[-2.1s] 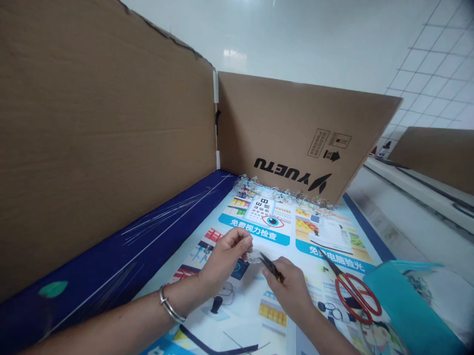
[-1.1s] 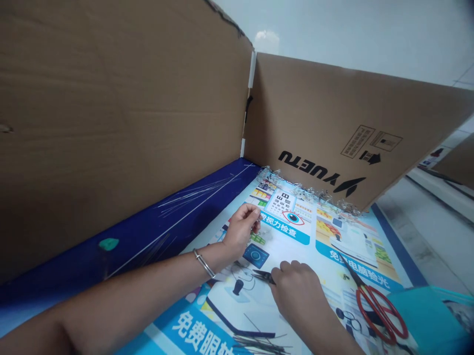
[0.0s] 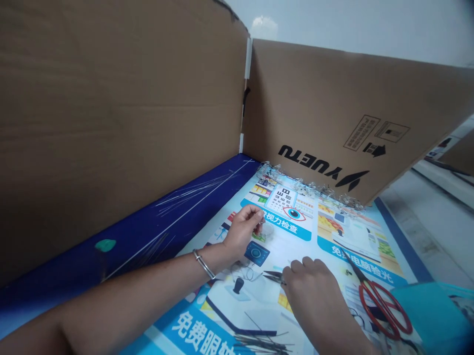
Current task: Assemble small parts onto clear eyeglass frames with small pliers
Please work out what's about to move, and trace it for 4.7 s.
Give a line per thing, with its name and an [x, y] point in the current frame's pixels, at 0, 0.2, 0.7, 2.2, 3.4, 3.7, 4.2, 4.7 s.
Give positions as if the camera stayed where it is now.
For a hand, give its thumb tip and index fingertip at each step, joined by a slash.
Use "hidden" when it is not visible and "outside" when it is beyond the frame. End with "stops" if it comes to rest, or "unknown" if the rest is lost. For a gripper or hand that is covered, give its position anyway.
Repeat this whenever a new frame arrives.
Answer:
small black pliers: [276, 277] [272, 278] [272, 279] [279, 284] [275, 285] [294, 262] [300, 257] [298, 259]
clear beaded wire piece: [264, 227] [264, 228] [266, 231] [271, 239] [274, 241] [273, 245] [285, 245] [278, 255]
left hand: [262, 212]/[262, 217] [263, 213]/[263, 217] [267, 215]/[266, 220] [274, 224]/[273, 227] [277, 226]/[273, 231] [280, 227]/[276, 232] [287, 234]/[289, 227] [288, 238]/[284, 245]
right hand: [294, 281]/[291, 285] [290, 280]/[285, 283] [290, 280]/[286, 284] [297, 287]/[293, 291] [292, 286]/[291, 290] [295, 266]/[294, 271] stops

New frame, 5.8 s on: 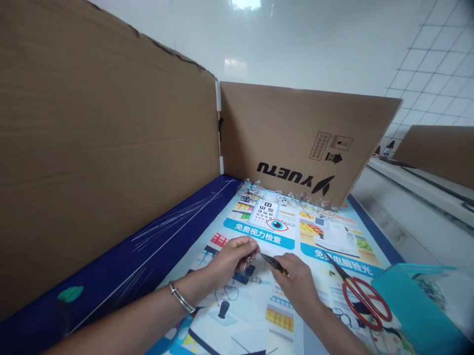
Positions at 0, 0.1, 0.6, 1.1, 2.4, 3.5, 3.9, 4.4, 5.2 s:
small black pliers: [275, 263] [274, 262] [284, 257] [286, 257] [283, 264] [284, 264] [284, 265] [283, 267] [281, 267]
clear beaded wire piece: [251, 265] [250, 265] [258, 260] [263, 263] [261, 267] [260, 268] stops
left hand: [256, 242]/[258, 253] [256, 243]/[259, 253] [251, 267]/[266, 245] [260, 272]/[271, 248] [262, 267]/[270, 251] [262, 264]/[268, 250] stops
right hand: [274, 266]/[272, 267] [274, 267]/[271, 266] [280, 260]/[278, 260] [282, 259]/[279, 260] [283, 267]/[280, 266] [287, 268]/[282, 265] stops

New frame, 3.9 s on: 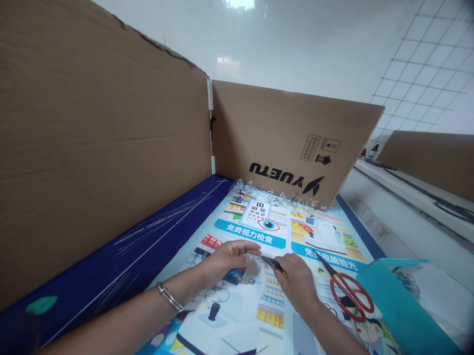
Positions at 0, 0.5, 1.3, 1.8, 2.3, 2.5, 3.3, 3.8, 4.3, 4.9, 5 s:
clear beaded wire piece: [252, 268] [251, 268] [250, 271] [251, 272] [249, 276] stops
left hand: [253, 260]/[260, 248] [252, 260]/[259, 247] [252, 262]/[260, 250] [253, 263]/[261, 255] [256, 260]/[259, 261] [255, 258]/[258, 259] [255, 257]/[258, 259] [256, 263]/[258, 263] [256, 265]/[254, 267] [254, 257]/[253, 260] [254, 254]/[253, 258]
right hand: [278, 267]/[274, 264] [278, 268]/[274, 264] [281, 267]/[276, 265] [280, 266]/[276, 262] [279, 266]/[276, 264] [279, 267]/[279, 269] [285, 269]/[283, 272] [284, 264]/[283, 267] [281, 265]/[280, 267] [278, 272]/[274, 270] [278, 272]/[274, 271]

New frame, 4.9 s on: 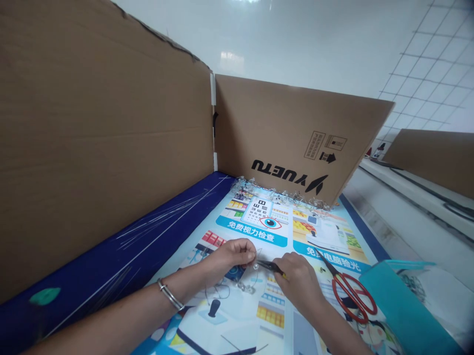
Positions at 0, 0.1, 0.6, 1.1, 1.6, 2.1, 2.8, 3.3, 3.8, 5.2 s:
small black pliers: [273, 267] [273, 267] [272, 268] [272, 269] [270, 273] [273, 272] [274, 275] [274, 277] [274, 278] [271, 280]
clear beaded wire piece: [250, 275] [249, 275] [248, 273] [248, 278] [246, 281] [245, 284] [249, 280] [250, 284] [251, 285] [249, 290]
left hand: [256, 255]/[254, 258] [255, 253]/[255, 256] [256, 254]/[255, 256] [258, 257]/[255, 258] [258, 260]/[255, 261] [258, 261]/[254, 265] [260, 256]/[257, 261] [261, 260]/[258, 264] [264, 262]/[260, 266] [264, 263]/[262, 268]
right hand: [279, 271]/[275, 269] [279, 271]/[276, 270] [278, 273]/[275, 272] [276, 274]/[275, 276] [272, 277]/[273, 282] [275, 276]/[275, 282] [277, 280]/[276, 283] [278, 280]/[277, 285] [276, 282]/[277, 288] [271, 285]/[274, 288]

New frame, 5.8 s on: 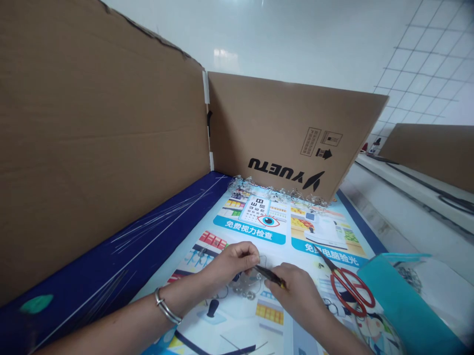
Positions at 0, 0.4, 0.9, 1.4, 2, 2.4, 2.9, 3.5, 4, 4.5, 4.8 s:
small black pliers: [271, 276] [271, 277] [269, 279] [271, 276] [271, 277] [270, 280] [269, 278] [273, 268] [277, 264] [274, 268] [279, 266]
clear beaded wire piece: [248, 283] [248, 284] [247, 286] [248, 284] [252, 279] [251, 279] [252, 275] [245, 260] [258, 271] stops
left hand: [261, 258]/[257, 264] [261, 259]/[257, 264] [260, 262]/[257, 265] [260, 257]/[257, 264] [259, 260]/[256, 264] [261, 264]/[255, 269] [260, 259]/[255, 263] [250, 241]/[247, 248] [255, 247]/[254, 255] stops
right hand: [271, 280]/[274, 287] [270, 282]/[273, 289] [267, 287]/[275, 295] [269, 283]/[280, 292] [269, 285]/[280, 294] [268, 287]/[276, 295] [268, 285]/[276, 292] [269, 273]/[267, 267] [268, 269]/[264, 255] [267, 275]/[266, 275] [270, 272]/[269, 273]

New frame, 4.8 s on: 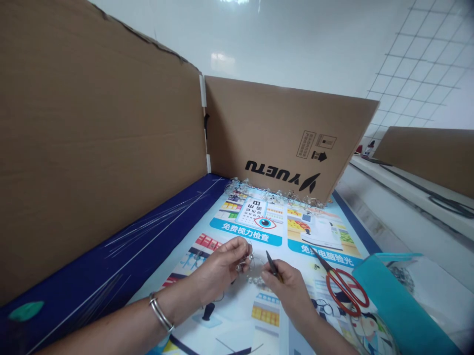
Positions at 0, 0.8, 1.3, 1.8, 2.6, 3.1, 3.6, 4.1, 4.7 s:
small black pliers: [273, 267] [279, 264] [280, 263] [280, 262] [267, 271] [271, 263] [263, 269] stops
right hand: [265, 273]/[264, 274] [270, 268]/[269, 272] [270, 268]/[269, 270] [270, 266]/[270, 270] [265, 277]/[269, 287] [267, 268]/[262, 265] [261, 276]/[268, 275] [261, 278]/[270, 279] [266, 277]/[273, 278]

